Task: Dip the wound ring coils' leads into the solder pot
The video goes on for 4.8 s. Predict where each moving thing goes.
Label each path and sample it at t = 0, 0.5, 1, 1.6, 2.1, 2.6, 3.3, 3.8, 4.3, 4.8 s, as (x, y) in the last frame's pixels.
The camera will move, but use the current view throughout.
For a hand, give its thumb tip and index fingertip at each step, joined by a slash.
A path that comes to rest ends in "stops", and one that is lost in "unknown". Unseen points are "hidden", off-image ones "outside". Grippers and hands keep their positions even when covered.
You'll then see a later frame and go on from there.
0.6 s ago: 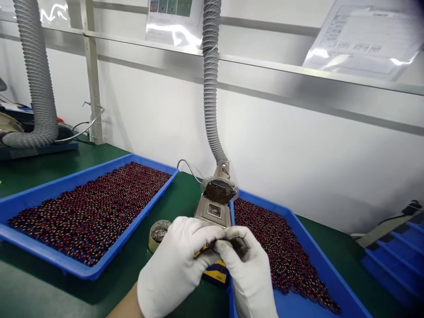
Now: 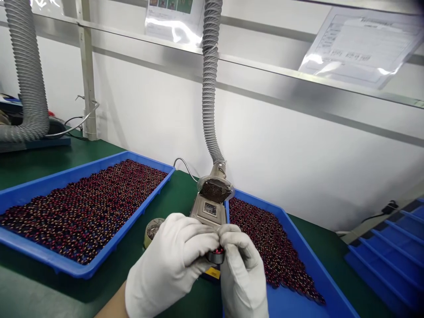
wound ring coil: (217, 254) (213, 243) (208, 240) (208, 243) (206, 241) (208, 243) (211, 246) (216, 235) (216, 241) (210, 246)
left hand: (216, 254)/(222, 245) (211, 248)/(220, 231) (202, 232)/(203, 224) (203, 231)/(205, 237) (193, 222)/(196, 226) (215, 249)/(220, 238) (190, 229)/(192, 226) (193, 231)/(198, 233) (193, 216)/(194, 212) (204, 229)/(201, 213)
right hand: (228, 244)/(226, 248) (214, 241)/(213, 231) (211, 241)/(209, 232) (207, 243)/(209, 235) (212, 238)/(209, 232) (215, 237)/(211, 227) (219, 247)/(212, 233) (207, 241)/(222, 237) (203, 244)/(214, 251) (199, 248)/(208, 254)

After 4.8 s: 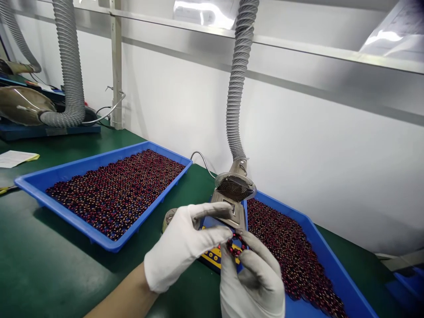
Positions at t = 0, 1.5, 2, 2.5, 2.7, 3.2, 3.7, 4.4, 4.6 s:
wound ring coil: (237, 246) (236, 197) (237, 195) (255, 191) (254, 200) (258, 230) (244, 209) (241, 206) (239, 207)
right hand: (224, 247)/(238, 256) (228, 195)/(230, 196) (229, 193)/(231, 194) (243, 187)/(244, 190) (253, 199)/(253, 193) (261, 239)/(264, 232) (240, 210)/(234, 205) stops

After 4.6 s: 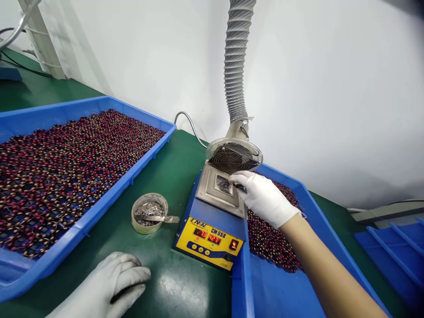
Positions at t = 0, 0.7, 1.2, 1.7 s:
wound ring coil: (238, 185) (234, 188) (272, 169) (306, 213)
left hand: (143, 290)/(149, 277) (142, 289)/(150, 276) (143, 284)/(149, 276) (139, 269)/(144, 261)
right hand: (238, 186)/(227, 183) (237, 189)/(225, 188) (256, 168)/(255, 162) (325, 211)/(306, 197)

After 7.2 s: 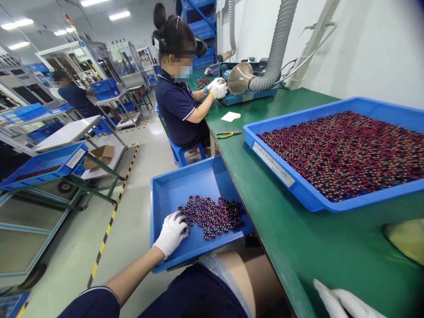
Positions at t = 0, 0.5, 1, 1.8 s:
handful of wound ring coils: (184, 219) (184, 219) (190, 213) (241, 207)
left hand: (188, 231)/(188, 226) (192, 221)/(189, 210) (192, 216)/(188, 208) (226, 201)/(226, 192)

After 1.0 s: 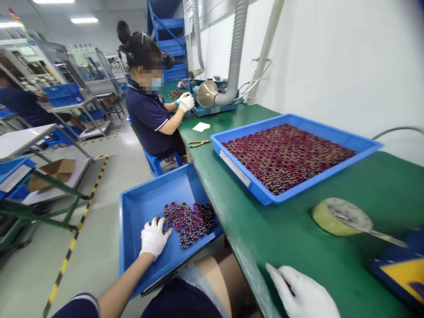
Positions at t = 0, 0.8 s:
handful of wound ring coils: (164, 224) (203, 210)
left hand: (168, 228)/(163, 220) (196, 207)/(197, 198)

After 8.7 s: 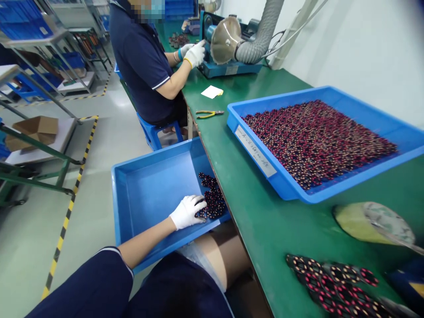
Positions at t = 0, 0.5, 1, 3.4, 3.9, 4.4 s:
handful of wound ring coils: (202, 208) (201, 209) (194, 204) hidden hidden hidden
handful of wound ring coils: hidden hidden hidden (212, 192) (205, 183) (286, 251)
left hand: (204, 214)/(206, 203) (204, 214)/(204, 204) (199, 209)/(198, 200) (213, 194)/(215, 186) (210, 183)/(209, 177) (284, 271)/(299, 244)

